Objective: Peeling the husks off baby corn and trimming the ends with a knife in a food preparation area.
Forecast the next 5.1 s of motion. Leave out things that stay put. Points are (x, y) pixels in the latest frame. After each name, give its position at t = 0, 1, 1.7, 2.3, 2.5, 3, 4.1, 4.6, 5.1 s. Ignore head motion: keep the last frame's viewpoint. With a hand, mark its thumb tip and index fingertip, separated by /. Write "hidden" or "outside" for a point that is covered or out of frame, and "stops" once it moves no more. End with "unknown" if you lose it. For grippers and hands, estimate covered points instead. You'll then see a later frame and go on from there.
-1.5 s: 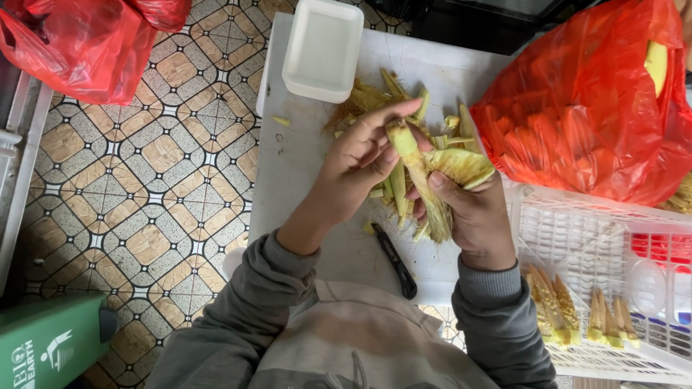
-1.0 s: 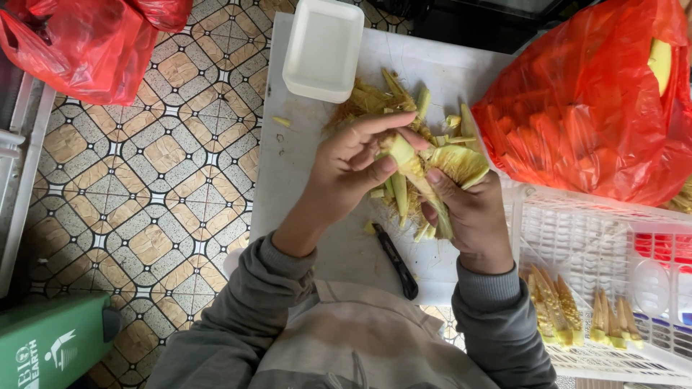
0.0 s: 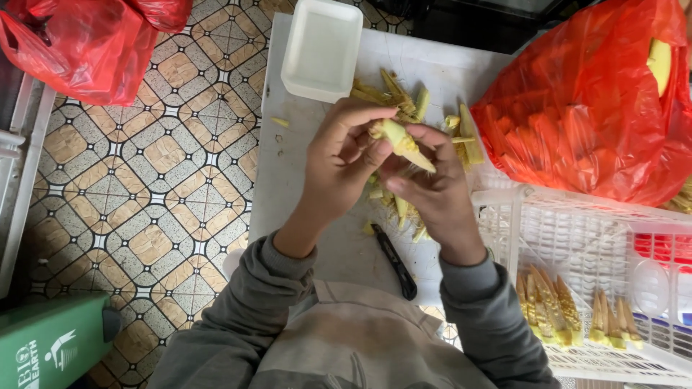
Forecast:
peeled baby corn cob: (404, 145) (396, 149) (397, 150) (407, 163) (414, 179) (403, 151) (389, 160) (372, 157) (366, 185)
corn husk with silk: (444, 166) (427, 154) stops
left hand: (387, 143)/(388, 110) (378, 142)/(383, 108) (378, 142)/(384, 110) (392, 157)/(402, 123) (396, 171)/(410, 141) (383, 147)/(386, 115) (371, 154)/(375, 124) (356, 150)/(360, 119) (349, 174)/(362, 138)
right hand: (384, 178)/(402, 124) (418, 181)/(422, 190) (417, 181)/(424, 189) (424, 183)/(425, 206) (435, 189)/(442, 215) (418, 174)/(416, 192) (415, 186)/(423, 193) (428, 161)/(403, 162) (439, 147)/(429, 169)

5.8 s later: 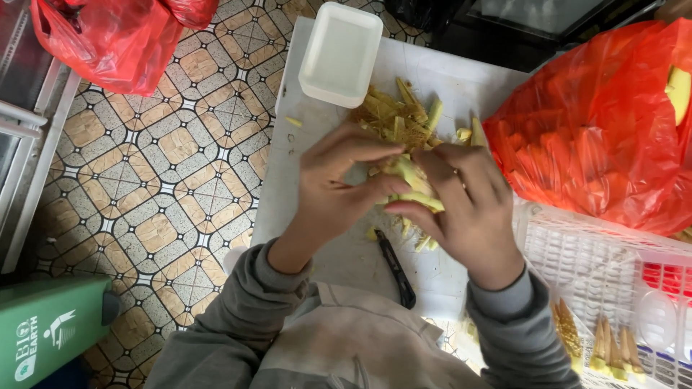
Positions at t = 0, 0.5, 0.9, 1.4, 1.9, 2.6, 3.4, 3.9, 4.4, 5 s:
peeled baby corn cob: (409, 173) (398, 150) (411, 159) (407, 162) (405, 166) (405, 180) (436, 178) (467, 163) (451, 167) (442, 167)
left hand: (411, 178)/(401, 149) (372, 138)/(367, 118) (389, 146)/(385, 128) (388, 150)/(383, 133) (391, 154)/(385, 137) (387, 174)/(392, 138) (425, 177)/(446, 146) (454, 190)/(450, 159) (458, 186)/(450, 173) (430, 191)/(430, 188)
right hand: (385, 208)/(420, 154) (459, 184)/(458, 188) (432, 179)/(433, 194) (429, 188)/(429, 192) (450, 184)/(434, 199) (474, 172)/(468, 177) (428, 190)/(431, 139) (486, 155)/(480, 144) (451, 168)/(460, 154) (476, 177)/(472, 179)

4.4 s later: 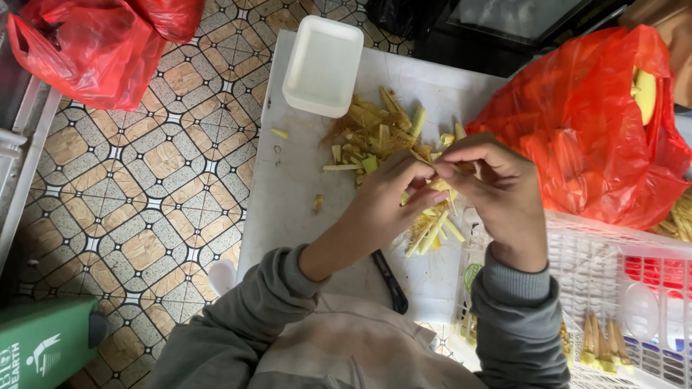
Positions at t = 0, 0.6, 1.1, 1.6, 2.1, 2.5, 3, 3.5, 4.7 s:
peeled baby corn cob: (435, 173) (425, 174) (428, 187) (440, 205) (445, 215) (454, 222) (464, 231) (459, 213) (429, 201)
left hand: (442, 192)/(434, 179) (415, 198)/(415, 195) (425, 207)/(413, 199) (391, 168)/(394, 199) (431, 217)/(442, 184) (427, 245)/(401, 251) (467, 244)/(464, 208) (447, 192)/(442, 199) (404, 201)/(394, 195)
right hand: (434, 174)/(442, 160) (458, 183)/(455, 184) (446, 198)/(444, 200) (463, 192)/(460, 165) (473, 218)/(492, 176) (488, 222)/(521, 189) (493, 246)/(541, 211) (481, 239)/(518, 206) (459, 195)/(477, 175)

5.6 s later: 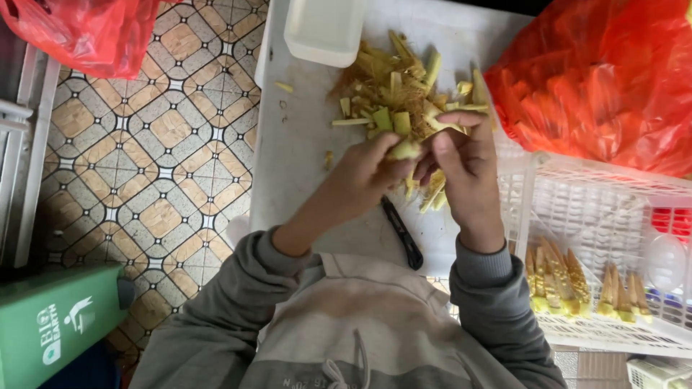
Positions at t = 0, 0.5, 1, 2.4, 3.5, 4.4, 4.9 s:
peeled baby corn cob: (404, 151) (278, 176) (252, 173) (303, 176) (301, 173) (305, 174) (299, 169)
black utility knife: (402, 233) (419, 238) (311, 253) (319, 193) (317, 184) stops
left hand: (414, 167)/(404, 156) (267, 166)/(283, 157) (235, 166)/(250, 156) (306, 178)/(304, 173) (301, 172)/(307, 179) (301, 172)/(303, 179) (294, 166)/(296, 165)
right hand: (441, 136)/(443, 118) (416, 230)/(425, 228) (306, 243)/(292, 235) (325, 197)/(326, 190) (326, 194)/(328, 197) (332, 199)/(334, 207) (333, 200)/(335, 207)

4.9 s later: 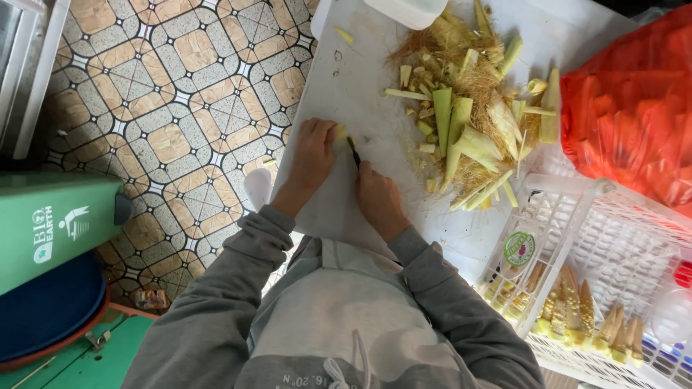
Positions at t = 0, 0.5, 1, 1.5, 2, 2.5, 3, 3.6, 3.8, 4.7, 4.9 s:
peeled baby corn cob: (338, 133) (359, 139) (382, 175) (397, 162) (519, 205) (630, 332) (604, 325) (591, 317) (565, 309) (565, 319) (561, 320)
black utility knife: (356, 156) (392, 128) stops
left hand: (335, 129)/(336, 128) (350, 130)/(357, 129) (372, 165)/(380, 168) (399, 165)/(406, 148) (508, 215)/(503, 201) (634, 339)/(639, 326) (601, 312)/(607, 309) (600, 313)/(586, 304) (575, 311)/(564, 301) (563, 302)/(568, 315) (563, 314)/(572, 322)
right hand: (363, 175)/(364, 182) (364, 148)/(376, 127) (399, 164)/(401, 170) (465, 130)/(490, 98) (522, 211)/(542, 193) (617, 346)/(639, 356) outside outside/(608, 388) outside outside outside

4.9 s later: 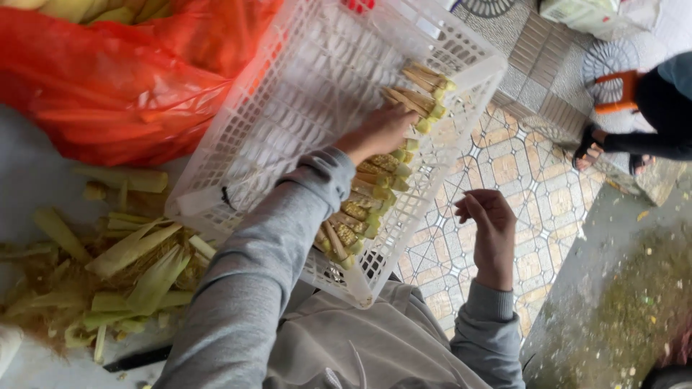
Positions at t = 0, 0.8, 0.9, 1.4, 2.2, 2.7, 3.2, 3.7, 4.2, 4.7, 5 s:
bunch of unpeeled baby corn: hidden hidden hidden outside (34, 6) outside outside outside outside outside outside
left hand: (400, 140)/(411, 132) (288, 309)/(254, 248) (201, 202)/(114, 163) (67, 123)/(52, 111) (47, 134)/(28, 130) (38, 133)/(33, 125) (21, 79)/outside outside outside outside outside
right hand: (469, 197)/(467, 195) (176, 143)/(146, 94) (157, 141)/(107, 43) (115, 26)/(104, 25) (119, 38)/outside (145, 13)/outside (70, 25)/outside (17, 205)/outside outside (71, 9)/outside (60, 39)/(6, 7)

